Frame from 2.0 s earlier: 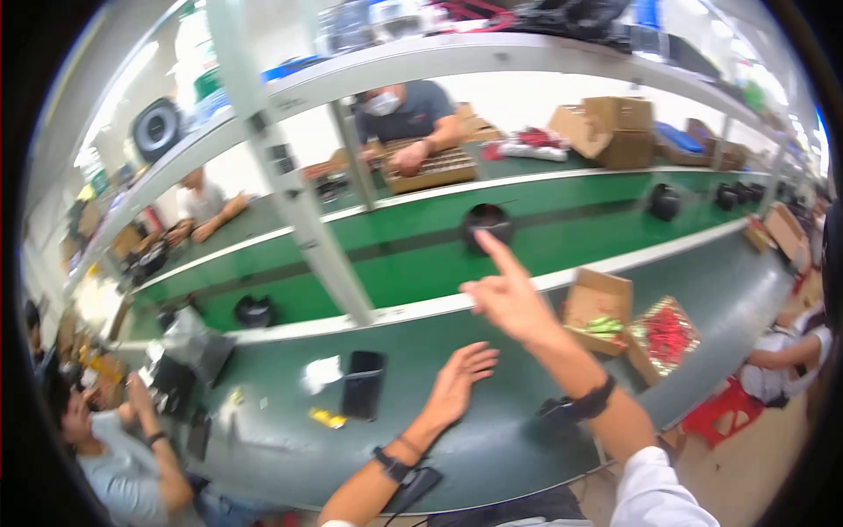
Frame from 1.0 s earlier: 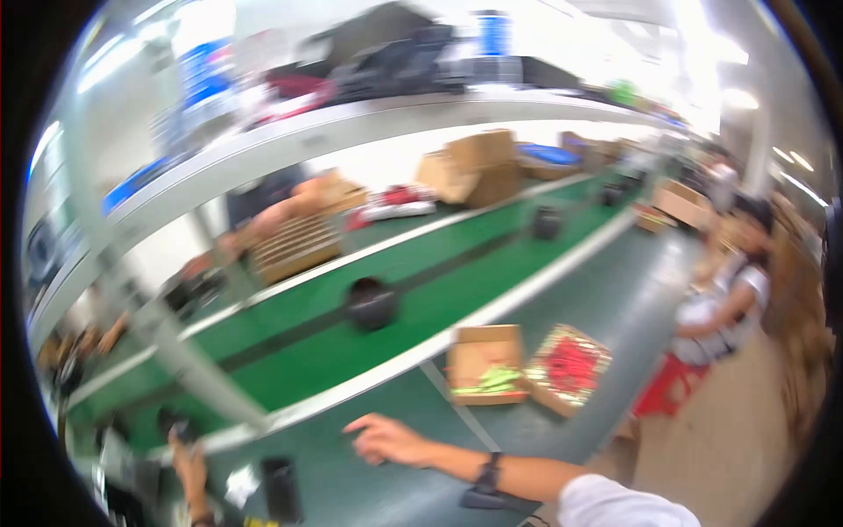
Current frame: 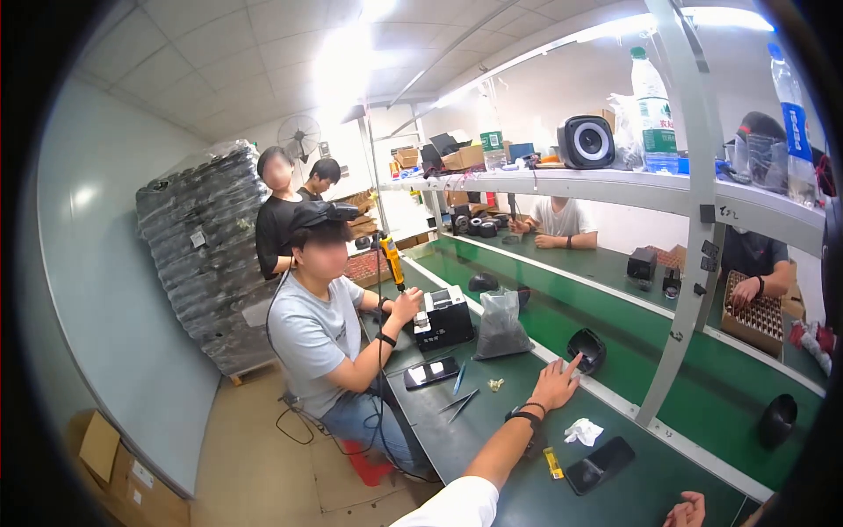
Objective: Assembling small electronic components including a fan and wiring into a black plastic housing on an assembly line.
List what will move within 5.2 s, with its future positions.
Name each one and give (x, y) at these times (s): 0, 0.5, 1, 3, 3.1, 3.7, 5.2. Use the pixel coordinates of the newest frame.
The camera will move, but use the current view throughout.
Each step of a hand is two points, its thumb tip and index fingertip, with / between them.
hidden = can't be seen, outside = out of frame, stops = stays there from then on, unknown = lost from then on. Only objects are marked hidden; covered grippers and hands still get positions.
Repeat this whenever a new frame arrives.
black housing half with round driver: (523, 296) (523, 296) (523, 296) (523, 296) (523, 296) (523, 296) (606, 438)
left hand: (580, 378)/(582, 351) (579, 378)/(580, 352) (582, 376)/(582, 353) (564, 355)/(560, 344) (556, 349)/(554, 340) (629, 412)/(645, 400) (534, 424)/(546, 408)
right hand: (681, 504)/(685, 492) (646, 473)/(669, 449) (737, 391)/(750, 373) (687, 429)/(682, 423) (684, 428)/(679, 423) (683, 433)/(679, 425) (728, 453)/(733, 448)

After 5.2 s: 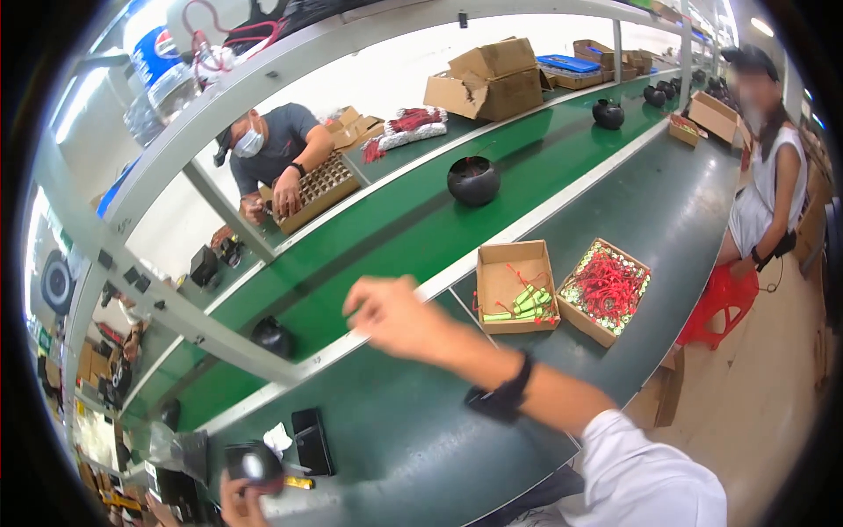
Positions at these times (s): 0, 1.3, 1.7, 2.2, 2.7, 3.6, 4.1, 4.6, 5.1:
black housing half with round driver: (254, 466) (416, 433) (401, 417) (402, 431) (391, 439) (397, 433) (392, 436) (398, 432) (402, 423)
green battery with red wire: hidden (414, 425) (412, 443) (405, 435) (395, 443) (396, 440) (398, 438) (400, 433) (400, 424)
left hand: (255, 490)/(242, 474) (447, 445)/(394, 401) (439, 447)/(385, 406) (419, 470)/(370, 406) (383, 457)/(370, 449) (391, 453)/(384, 453) (414, 457)/(406, 455) (422, 467)/(407, 447) (412, 438)/(374, 400)
right hand: (357, 322)/(357, 314) (420, 427)/(413, 409) (423, 447)/(416, 439) (428, 458)/(385, 408) (424, 452)/(380, 409) (424, 451)/(382, 407) (427, 447)/(385, 403) (414, 448)/(391, 393) (414, 439)/(391, 383)

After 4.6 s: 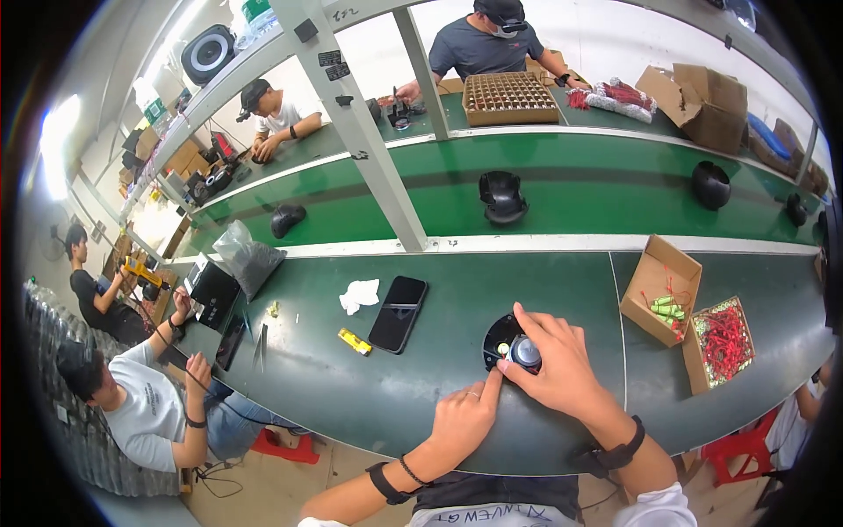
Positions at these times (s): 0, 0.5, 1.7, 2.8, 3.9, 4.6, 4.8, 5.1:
black housing half with round driver: (508, 347) (520, 339) (502, 300) (449, 306) (532, 332) (523, 346) (517, 352) (514, 363)
black housing half shell: (502, 196) (502, 196) (502, 196) (502, 196) (571, 325) (562, 312) (561, 325) (557, 344)
green battery with red wire: (503, 349) (509, 342) (493, 344) (438, 284) hidden hidden hidden hidden
left hand: (489, 394)/(492, 368) (512, 361)/(499, 306) (504, 345)/(464, 298) (433, 293)/(439, 289) (526, 347)/(535, 313) (520, 360)/(539, 323) stops
right hand: (505, 371)/(521, 308) (509, 363)/(527, 300) (532, 335)/(535, 333) (549, 241)/(559, 218) (555, 328)/(555, 317) (554, 340)/(549, 326) (552, 340)/(551, 324) (555, 350)/(556, 325)

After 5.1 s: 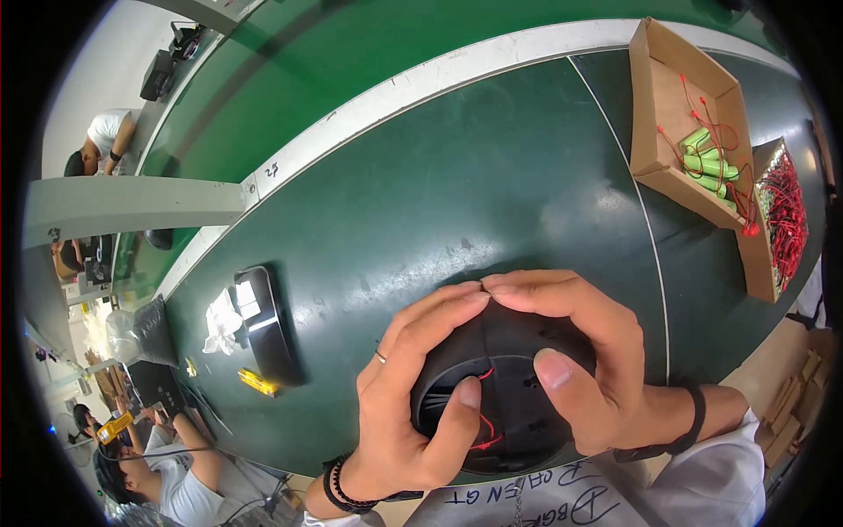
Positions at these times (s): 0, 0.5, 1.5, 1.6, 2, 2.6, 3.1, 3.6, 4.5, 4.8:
black housing half with round driver: (456, 385) (451, 389) outside outside hidden hidden hidden hidden hidden hidden
black housing half shell: (529, 389) (525, 383) outside hidden hidden hidden hidden hidden hidden hidden
left hand: (464, 383)/(477, 301) (469, 398)/(465, 304) (411, 346)/(457, 261) (445, 352)/(483, 267) (349, 312)/(404, 252) (336, 257)/(317, 209) (339, 265)/(314, 224) (369, 272)/(359, 192) (386, 270)/(370, 194) (383, 254)/(378, 184)
right hand: (529, 362)/(513, 293) (531, 389)/(505, 300) (563, 270)/(541, 258) (560, 259)/(536, 251) (512, 267)/(513, 199) (345, 53)/outside (350, 76)/outside (396, 170)/(388, 129) (388, 173)/(372, 137) (400, 169)/(384, 137)

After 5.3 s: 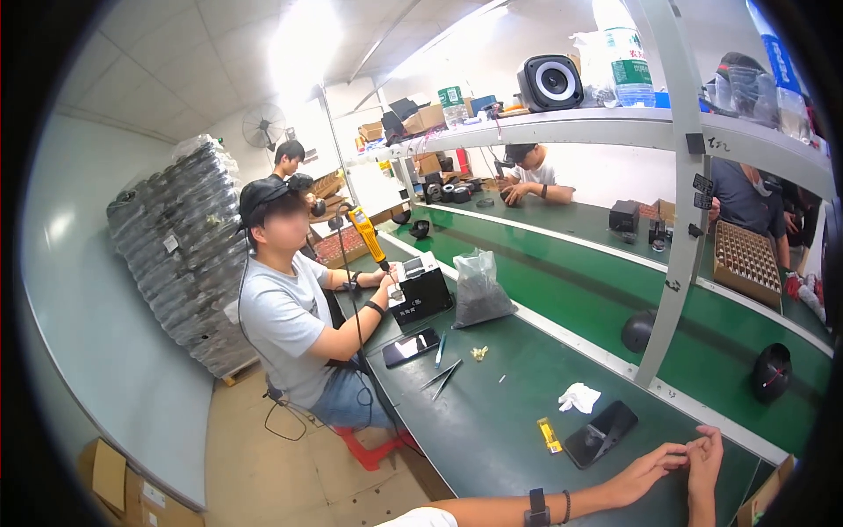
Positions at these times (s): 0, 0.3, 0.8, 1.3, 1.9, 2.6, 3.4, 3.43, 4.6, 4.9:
black housing half shell: (639, 331) (639, 331) (639, 331) (639, 331) (639, 331) (639, 331) (639, 331) (639, 331) (676, 416) (681, 416)
left hand: (665, 468)/(686, 447) (665, 474)/(680, 464) (662, 472)/(683, 462) (651, 488)/(684, 467) (659, 486)/(676, 471) (649, 489)/(665, 481) (652, 496)/(668, 490) (652, 496)/(668, 491) (668, 432)/(664, 393) (675, 444)/(674, 397)
right hand: (692, 446)/(699, 430) (686, 452)/(694, 436) (690, 444)/(691, 441) (689, 442)/(688, 442) (690, 440)/(681, 467) (684, 445)/(665, 455) (678, 448)/(668, 460) (679, 447)/(669, 459) (717, 429)/(697, 436) (719, 433)/(705, 440)

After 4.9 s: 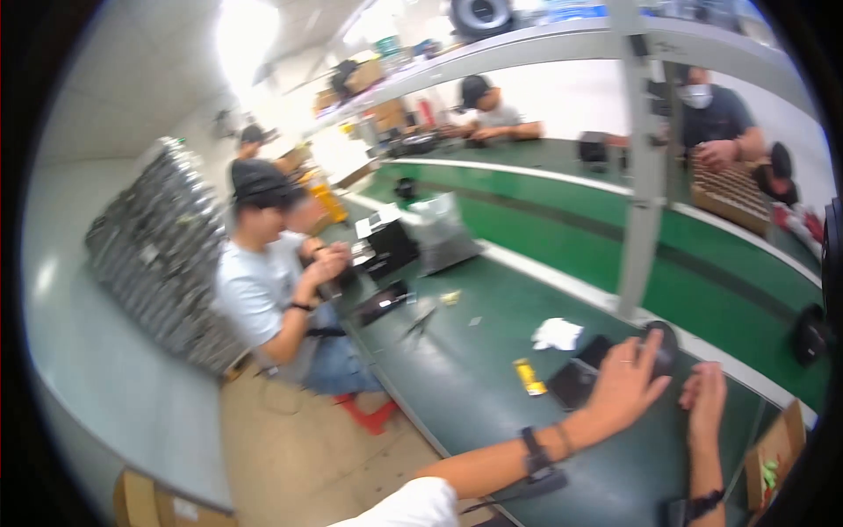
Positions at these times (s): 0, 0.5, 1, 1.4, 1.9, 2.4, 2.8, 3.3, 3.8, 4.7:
black housing half shell: (659, 348) (653, 349) (650, 352) (660, 364) (664, 363) (669, 373) (690, 356) (700, 370) (697, 368) (689, 380)
left hand: (660, 378)/(652, 327) (649, 375)/(645, 329) (648, 381)/(640, 332) (656, 388)/(651, 338) (655, 381)/(645, 335) (655, 389)/(649, 346) (665, 387)/(677, 337) (509, 453)/(528, 421) outside (417, 496)/(428, 467)
right hand: (708, 365)/(695, 373) (681, 374)/(681, 363) (665, 381)/(669, 362) (677, 377)/(681, 368) (682, 366)/(672, 373) (696, 366)/(683, 376) (687, 363)/(698, 340) (706, 354)/(724, 346) (709, 356)/(729, 342) (669, 389)/(721, 354)

